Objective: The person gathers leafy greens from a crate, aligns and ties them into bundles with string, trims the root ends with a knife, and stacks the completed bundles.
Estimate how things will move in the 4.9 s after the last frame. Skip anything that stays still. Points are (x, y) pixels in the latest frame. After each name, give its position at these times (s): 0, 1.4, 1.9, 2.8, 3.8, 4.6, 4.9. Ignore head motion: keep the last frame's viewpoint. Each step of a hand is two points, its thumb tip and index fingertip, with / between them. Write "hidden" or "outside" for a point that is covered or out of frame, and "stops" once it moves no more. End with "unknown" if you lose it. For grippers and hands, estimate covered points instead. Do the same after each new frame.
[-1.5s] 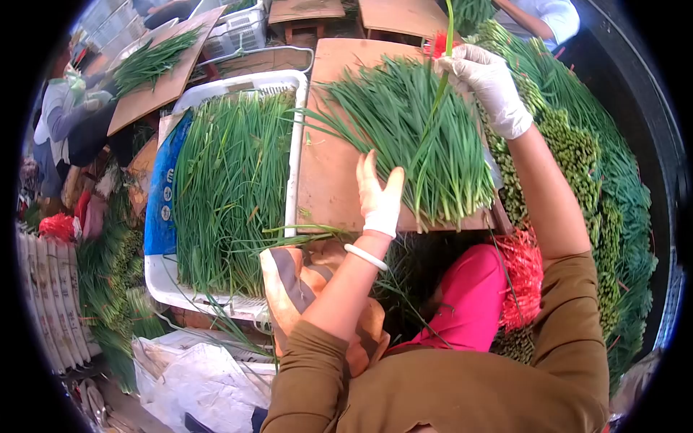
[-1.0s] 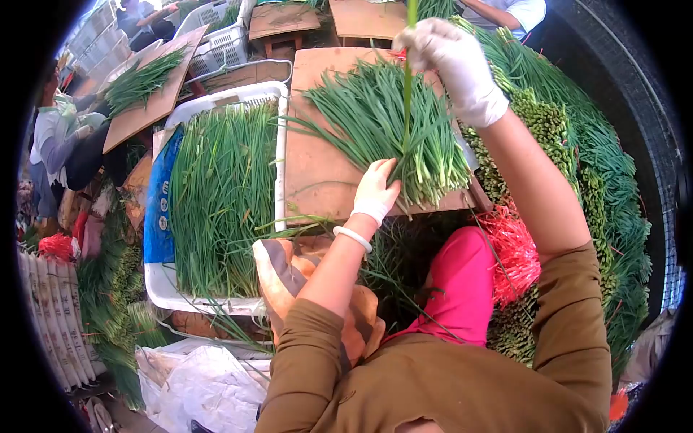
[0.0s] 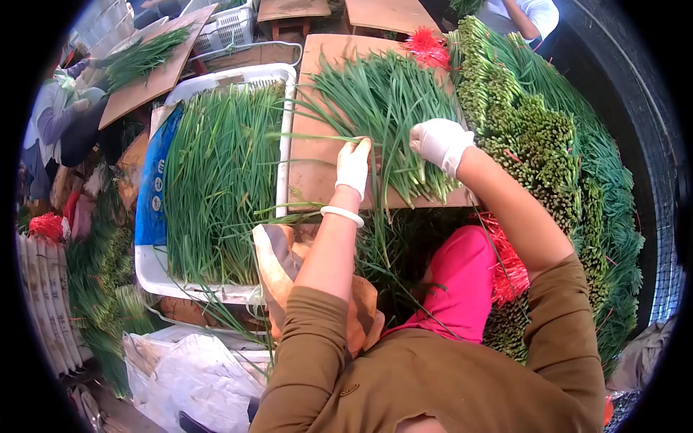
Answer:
bunch of green chives: (390, 119) (390, 119) (390, 119) (390, 119) (409, 122) (375, 138) (387, 130)
left hand: (366, 139)/(370, 139) (373, 139)/(365, 134) (391, 138)/(373, 129) (333, 155)/(318, 153) (379, 123)/(362, 122) (369, 140)/(348, 142) (437, 150)/(402, 137)
right hand: (412, 141)/(414, 142) (400, 138)/(400, 134) (426, 297)/(427, 287) (454, 143)/(458, 150) (483, 142)/(480, 145) (441, 169)/(437, 167) (430, 175)/(425, 174)

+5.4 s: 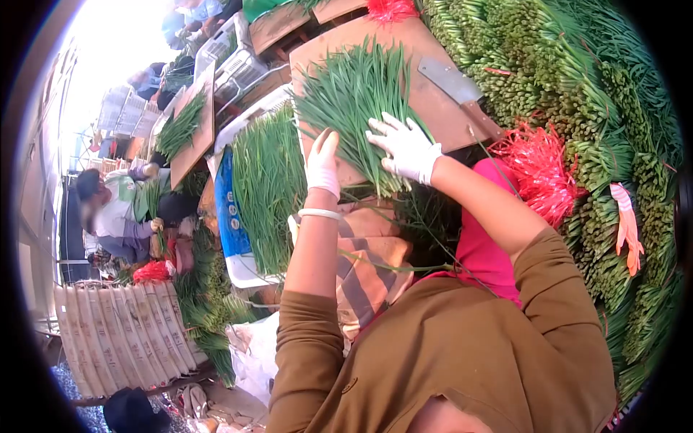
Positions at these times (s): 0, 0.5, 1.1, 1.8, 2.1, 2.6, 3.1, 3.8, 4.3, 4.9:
red tying string: hidden hidden hidden hidden hidden hidden hidden (399, 269) (408, 268) (376, 130)
left hand: (335, 135)/(327, 127) (375, 229)/(372, 223) (361, 212)/(353, 211) (352, 177)/(359, 180) (367, 154)/(377, 161) (466, 207)/(467, 202) (511, 200)/(506, 191) (382, 287)/(381, 284) (393, 280)/(395, 270) (343, 157)/(341, 156)
right hand: (386, 162)/(372, 134) (388, 229)/(378, 220) (413, 276)/(405, 262) (431, 284)/(423, 274) (450, 259)/(442, 246) (489, 244)/(502, 213) (520, 267)/(522, 245) (505, 268)/(508, 259) (422, 273)/(410, 250) (409, 109)/(416, 113)

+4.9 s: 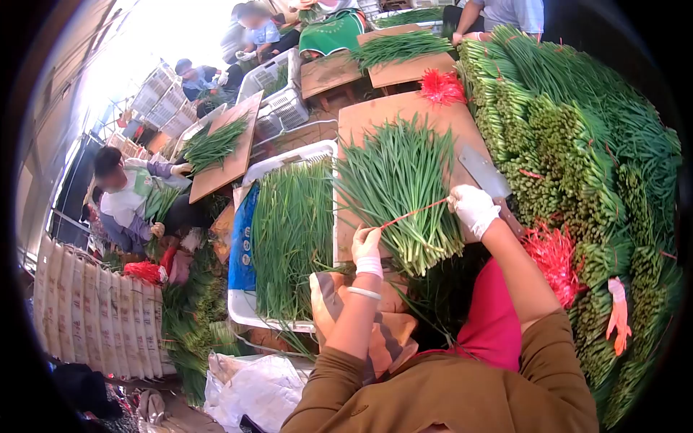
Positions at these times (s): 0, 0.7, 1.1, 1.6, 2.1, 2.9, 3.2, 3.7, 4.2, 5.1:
red tying string: (414, 212) (428, 207) (435, 214) (464, 256) (394, 254) (417, 228) (426, 218) (399, 221) (377, 225) (374, 232)
left hand: (377, 230)/(374, 228) (398, 216)/(397, 216) (388, 238)/(388, 231) (440, 284)/(440, 284) (383, 250)/(380, 246) (388, 229)/(389, 228) (391, 215)/(391, 215) (390, 219)/(389, 219) (369, 225)/(371, 224) (375, 236)/(370, 229)
right hand: (449, 200)/(454, 204) (462, 205)/(458, 212) (481, 197)/(479, 201) (492, 227)/(493, 229) (472, 225)/(472, 227) (457, 211)/(460, 209) (432, 214)/(436, 212) (403, 222)/(407, 219) (380, 224)/(385, 222) (375, 229)/(380, 226)

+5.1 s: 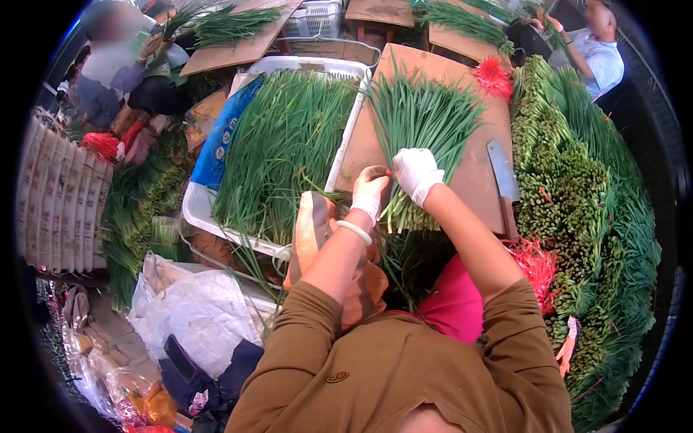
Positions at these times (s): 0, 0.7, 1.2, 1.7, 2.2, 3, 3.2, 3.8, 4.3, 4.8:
bunch of green chives: (422, 141) (422, 138) (422, 142) (443, 150) (442, 146) (441, 142) (443, 142) (445, 144) (446, 146) (449, 173)
red tying string: (390, 173) (393, 172) (417, 175) (450, 180) (409, 172) (409, 164) (411, 177) (413, 179) (426, 172) (431, 215)
left hand: (387, 177)/(384, 168) (393, 174)/(392, 169) (394, 170)/(392, 167) (441, 163)/(437, 158) (407, 152)/(399, 148) (410, 140)/(407, 136) (402, 147)/(398, 144) (384, 182)/(375, 172) (412, 196)/(403, 144) (449, 200)/(436, 170)
right hand: (396, 170)/(401, 170) (399, 170)/(402, 169) (431, 146)/(434, 143) (437, 187)/(425, 189) (415, 191)/(416, 145) (404, 151)/(400, 153) (403, 148)/(402, 154) (413, 148)/(409, 152) (441, 171)/(434, 171) (447, 228)/(443, 225)

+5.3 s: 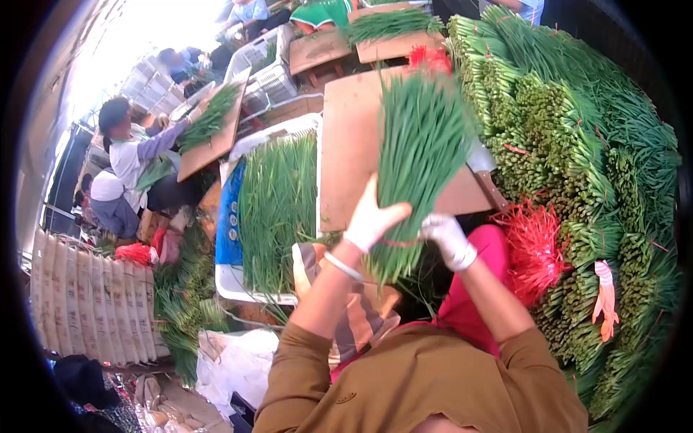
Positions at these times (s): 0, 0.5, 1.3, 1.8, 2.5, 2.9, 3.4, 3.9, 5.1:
bunch of green chives: (414, 168) (376, 116) (379, 151) (380, 165) (384, 163) (375, 153) (405, 158) (400, 158) (393, 156)
red tying string: (401, 241) (395, 188) (385, 183) (391, 195) (386, 191) (366, 176) (359, 183) (369, 208) (359, 206)
left hand: (407, 207)/(387, 170) (387, 169)/(375, 137) (361, 137)/(342, 127) (396, 226)/(386, 224) (365, 201)/(366, 197) (376, 237)/(386, 227) (367, 206)/(341, 166) (372, 213)/(350, 174) (360, 204)/(349, 176)
right hand: (419, 229)/(420, 228) (418, 163)/(412, 158) (415, 173)/(414, 173) (420, 184)/(416, 183) (412, 178)/(409, 180) (386, 170)/(386, 172) (373, 177)/(372, 181) (385, 231)/(389, 233) (355, 219)/(357, 224)

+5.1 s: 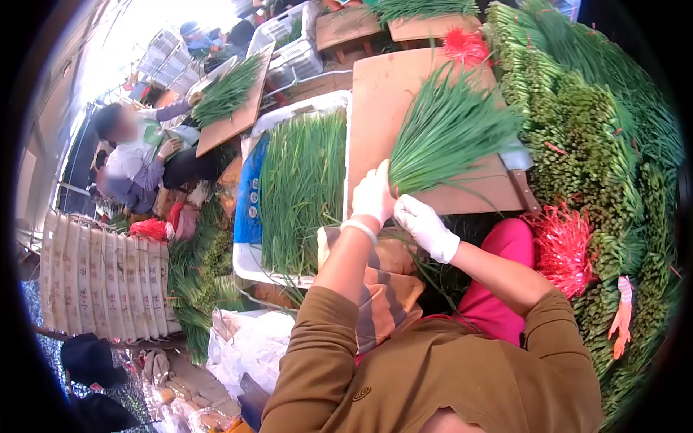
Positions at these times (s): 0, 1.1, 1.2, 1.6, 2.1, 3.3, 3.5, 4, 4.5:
bunch of green chives: (435, 143) (456, 142) (443, 147) (446, 194) (415, 190) (406, 148) (407, 150) (415, 156) (403, 146)
red tying string: (395, 194) (427, 196) (429, 195) (455, 268) (464, 181) (482, 181) (478, 184) (474, 182) (430, 139)
cleaver with wooden handle: (515, 158) (515, 158) (515, 158) (515, 158) (515, 158) (499, 165) (496, 159) (504, 144) (490, 146)
left hand: (394, 190)/(383, 160) (424, 194)/(408, 159) (422, 187)/(425, 176) (432, 245)/(442, 235) (239, 237)/(251, 224) (477, 163)/(468, 135) (476, 163)/(466, 136) (460, 179)/(466, 132) (425, 151)/(390, 89)
right hand: (391, 207)/(392, 213) (448, 221)/(440, 226) (453, 210)/(437, 217) (462, 181)/(448, 179) (466, 130)/(463, 118) (504, 204)/(509, 194) (499, 196)/(504, 197) (515, 170)/(513, 163) (498, 175)/(499, 160)

